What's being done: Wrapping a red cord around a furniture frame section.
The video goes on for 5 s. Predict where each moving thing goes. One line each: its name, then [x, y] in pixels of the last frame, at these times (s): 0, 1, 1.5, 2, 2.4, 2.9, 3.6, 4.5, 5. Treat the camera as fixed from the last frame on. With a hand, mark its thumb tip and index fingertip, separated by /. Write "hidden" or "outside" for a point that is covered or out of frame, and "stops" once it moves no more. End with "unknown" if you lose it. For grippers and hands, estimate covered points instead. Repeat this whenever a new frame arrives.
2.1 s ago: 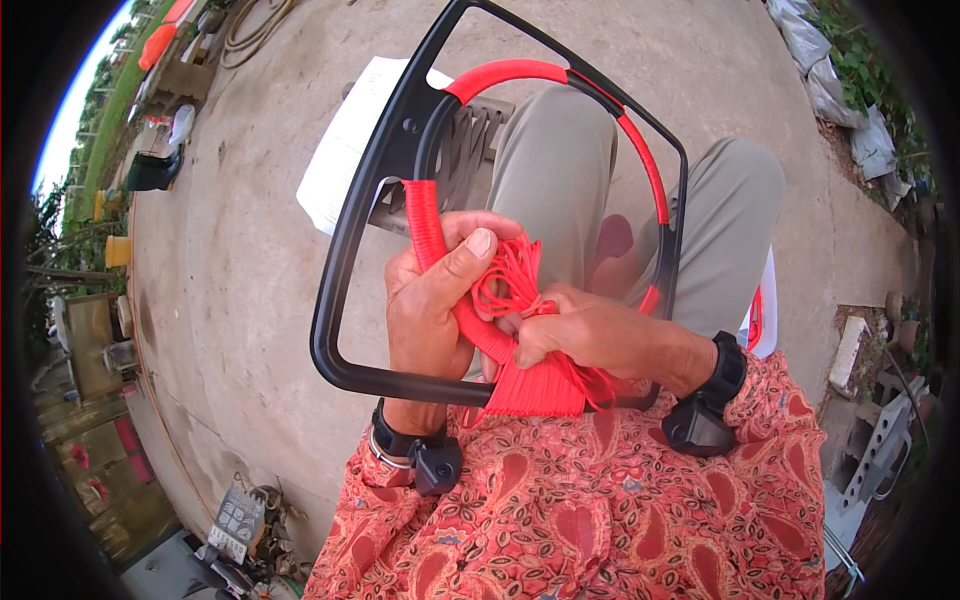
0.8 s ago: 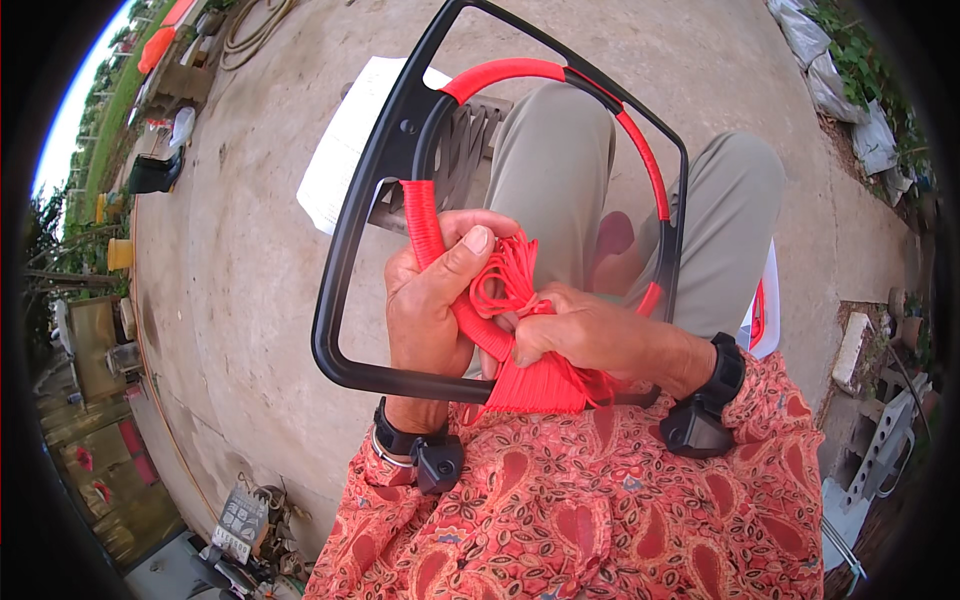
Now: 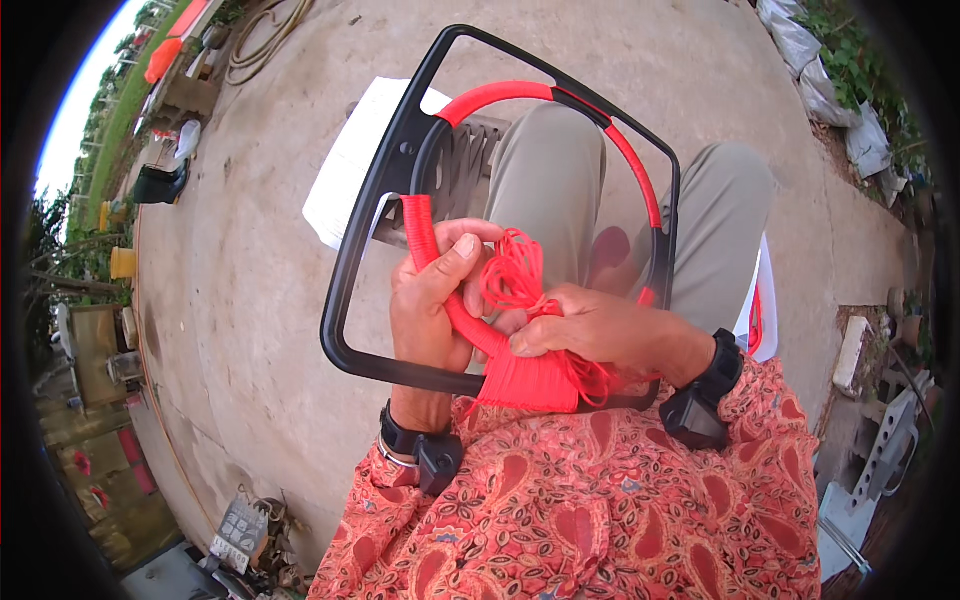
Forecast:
black furniture frame with red-wrapped ring: [518, 235] [517, 231] [518, 231] [505, 227] [513, 207] [669, 64] [573, 126] [568, 196] [558, 196]
bundle of red cord: [523, 288] [506, 301] [501, 295] [510, 288] [566, 242] [801, 138] [868, 294] [733, 255] [732, 248]
left hand: [466, 233]/[489, 227] [456, 221]/[479, 217] [453, 211]/[475, 207] [401, 185]/[470, 183] [305, 217]/[363, 177] [697, 7]/[747, 1] [737, 126]/[731, 133] [700, 127]/[720, 131] [686, 181]/[712, 134]
right hand: [509, 337]/[506, 357] [497, 354]/[500, 345] [489, 343]/[510, 344] [505, 345]/[538, 352] [541, 300]/[557, 323] [755, 192]/[669, 231] [843, 290]/[826, 268] [703, 267]/[684, 273] [705, 256]/[688, 265]

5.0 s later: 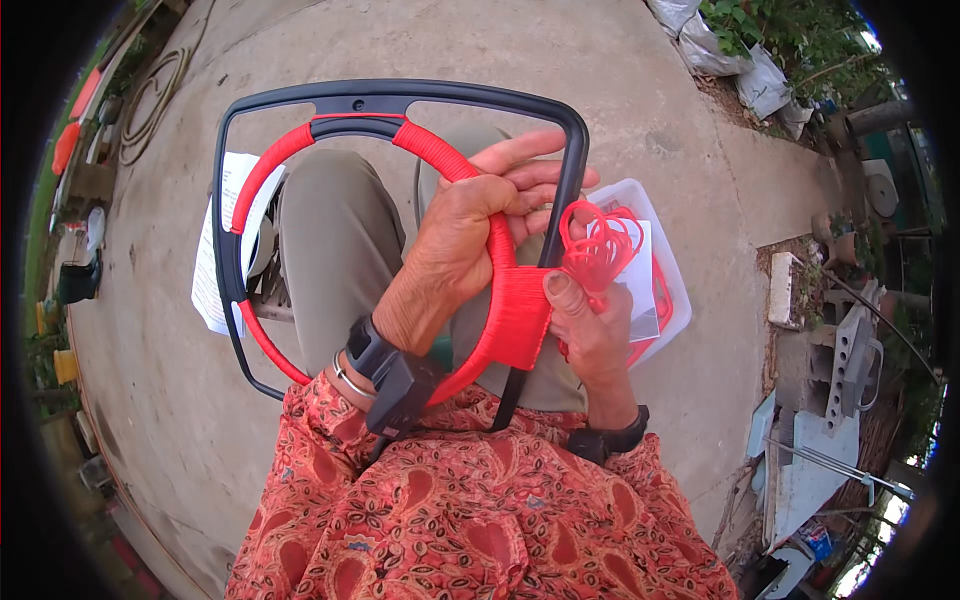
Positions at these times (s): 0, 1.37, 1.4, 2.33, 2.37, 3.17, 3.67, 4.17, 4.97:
black furniture frame with red-wrapped ring: [387, 255] [370, 263] [369, 262] [364, 258] [363, 258] [361, 264] [358, 262] [371, 257] [365, 250]
bundle of red cord: [594, 258] [563, 278] [563, 277] [541, 269] [540, 269] [623, 299] [535, 289] [547, 289] [660, 254]
left hand: [522, 201]/[554, 136] [494, 196]/[526, 138] [494, 195]/[524, 138] [493, 194]/[530, 134] [494, 194]/[529, 134] [474, 184]/[503, 123] [478, 179]/[506, 121] [499, 177]/[533, 158] [497, 278]/[500, 273]
right hand: [560, 277]/[547, 288] [529, 307]/[527, 320] [530, 303]/[528, 319] [501, 290]/[512, 304] [502, 291]/[513, 306] [569, 312]/[562, 309] [504, 311]/[513, 326] [505, 325]/[513, 326] [626, 272]/[595, 278]

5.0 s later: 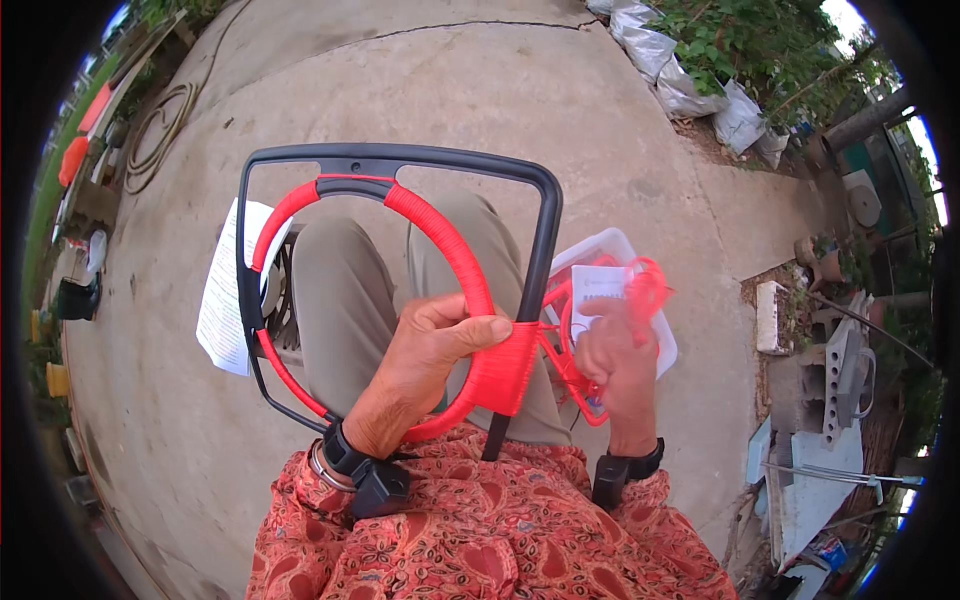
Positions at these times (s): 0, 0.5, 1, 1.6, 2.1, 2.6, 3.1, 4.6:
bundle of red cord: [642, 297] [584, 279] [578, 311] [595, 265] [511, 304] [493, 341] [492, 336] [482, 312]
left hand: [505, 324]/[506, 320] [498, 306]/[508, 303] [504, 340]/[509, 339] [507, 360]/[512, 353] [510, 383]/[520, 323] [506, 362]/[517, 315] [503, 352]/[514, 329] [499, 344]/[512, 312]
right hand: [614, 314]/[588, 321] [562, 305]/[551, 319] [564, 332]/[561, 343] [586, 297]/[587, 294] [540, 330]/[526, 310] [519, 330]/[509, 311] [551, 344]/[564, 317] [616, 325]/[614, 327]

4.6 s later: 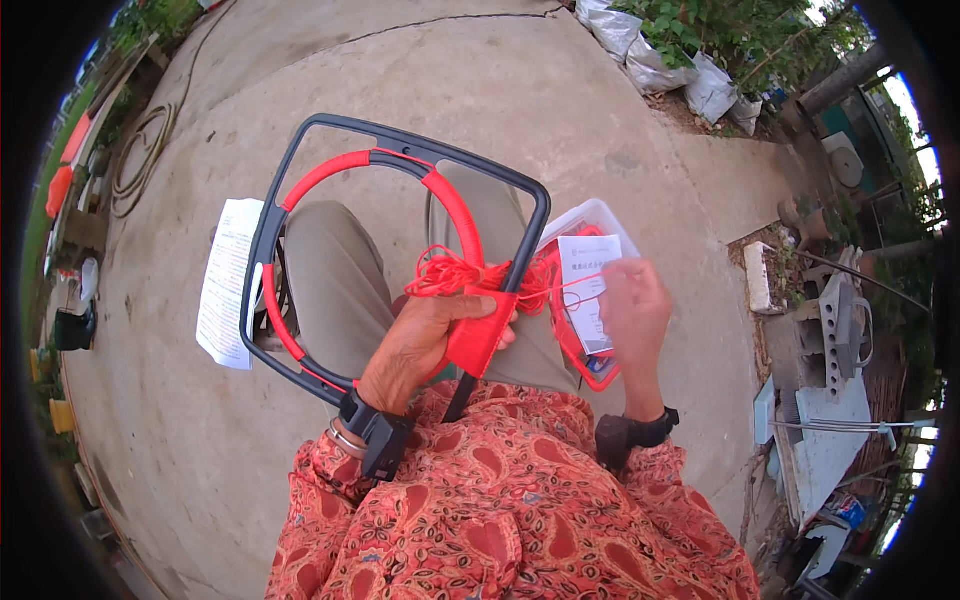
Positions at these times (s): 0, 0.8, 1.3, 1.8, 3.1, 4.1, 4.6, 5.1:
black furniture frame with red-wrapped ring: [387, 270] [381, 273] [353, 288] [359, 279] [358, 279] [358, 281] [362, 283] [367, 285]
bundle of red cord: [473, 276] [545, 260] [736, 348] [505, 278] [544, 254] [547, 253] [555, 257] [559, 260]
left hand: [491, 303]/[502, 275] [486, 297]/[486, 254] [438, 284]/[432, 239] [448, 288]/[439, 238] [455, 301]/[455, 279] [446, 295]/[452, 284] [456, 303]/[456, 297] [475, 294]/[466, 288]
right hand: [603, 276]/[602, 280] [545, 279]/[559, 237] [729, 346]/[736, 339] [521, 284]/[516, 266] [528, 278]/[529, 291] [528, 280]/[538, 284] [539, 279]/[544, 286] [561, 263]/[565, 274]

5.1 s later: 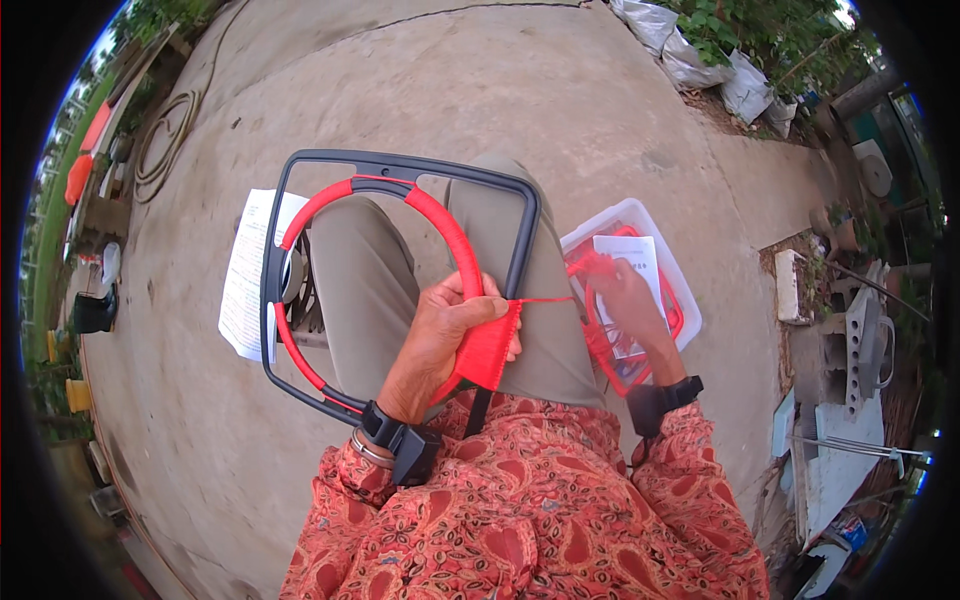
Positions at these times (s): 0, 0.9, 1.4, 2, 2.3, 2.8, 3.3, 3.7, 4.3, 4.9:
black furniture frame with red-wrapped ring: [393, 291] [385, 276] [397, 273] [393, 280] [396, 276] [388, 282] [372, 291] [378, 286] stops
bundle of red cord: [594, 267] [577, 190] [566, 205] [549, 227] [559, 229] [589, 263] [775, 335] [543, 281] [679, 308] [564, 286]
left hand: [506, 305]/[497, 297] [519, 300]/[512, 295] [528, 300]/[520, 294] [517, 292]/[512, 290] [516, 293]/[510, 292] [501, 288]/[493, 284] [472, 279]/[463, 277] [476, 282]/[468, 277] [493, 286]/[483, 281] [495, 289]/[483, 282]
right hand: [596, 271]/[599, 280] [524, 244]/[530, 240] [535, 236]/[543, 239] [564, 205]/[566, 183] [562, 270]/[580, 242] [636, 275]/[627, 263] [760, 326]/[769, 323] [539, 288]/[536, 259] [644, 293]/[648, 277] [532, 296]/[541, 271]

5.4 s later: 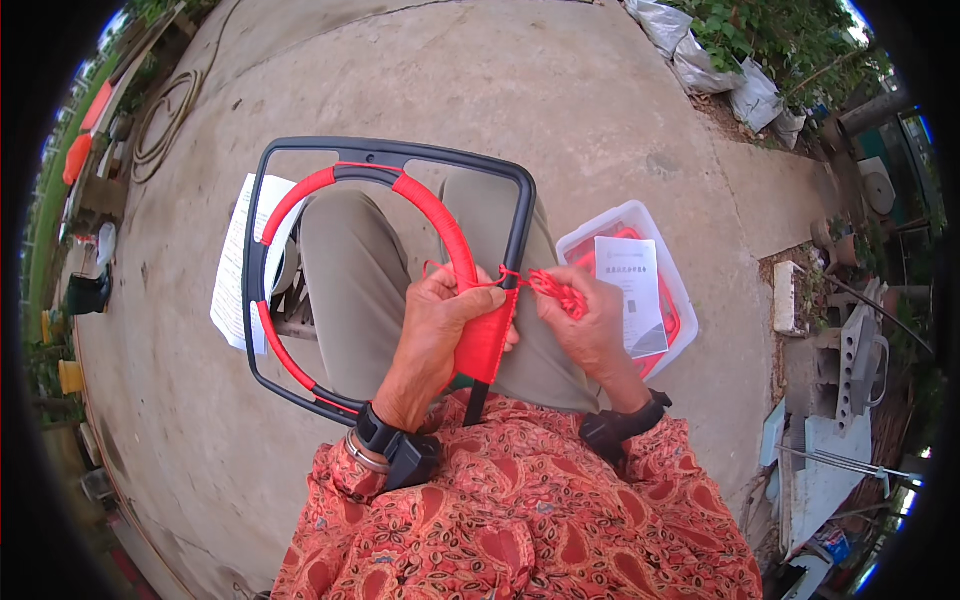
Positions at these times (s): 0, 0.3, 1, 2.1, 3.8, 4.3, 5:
black furniture frame with red-wrapped ring: [381, 280] [380, 281] [391, 278] [383, 276] [382, 269] [360, 292] [360, 301]
bundle of red cord: [559, 292] [571, 298] [565, 294] [580, 298] [562, 282] [565, 203] [528, 219]
left hand: [500, 290]/[488, 286] [497, 286]/[485, 285] [506, 296]/[498, 293] [506, 301]/[500, 291] [505, 294]/[511, 299] [488, 289]/[491, 293] [488, 300]/[486, 301]
right hand: [537, 300]/[543, 278] [559, 300]/[563, 286] [551, 300]/[549, 296] [558, 303]/[560, 319] [534, 290]/[537, 285] [551, 219]/[576, 179] [546, 241]/[554, 214]

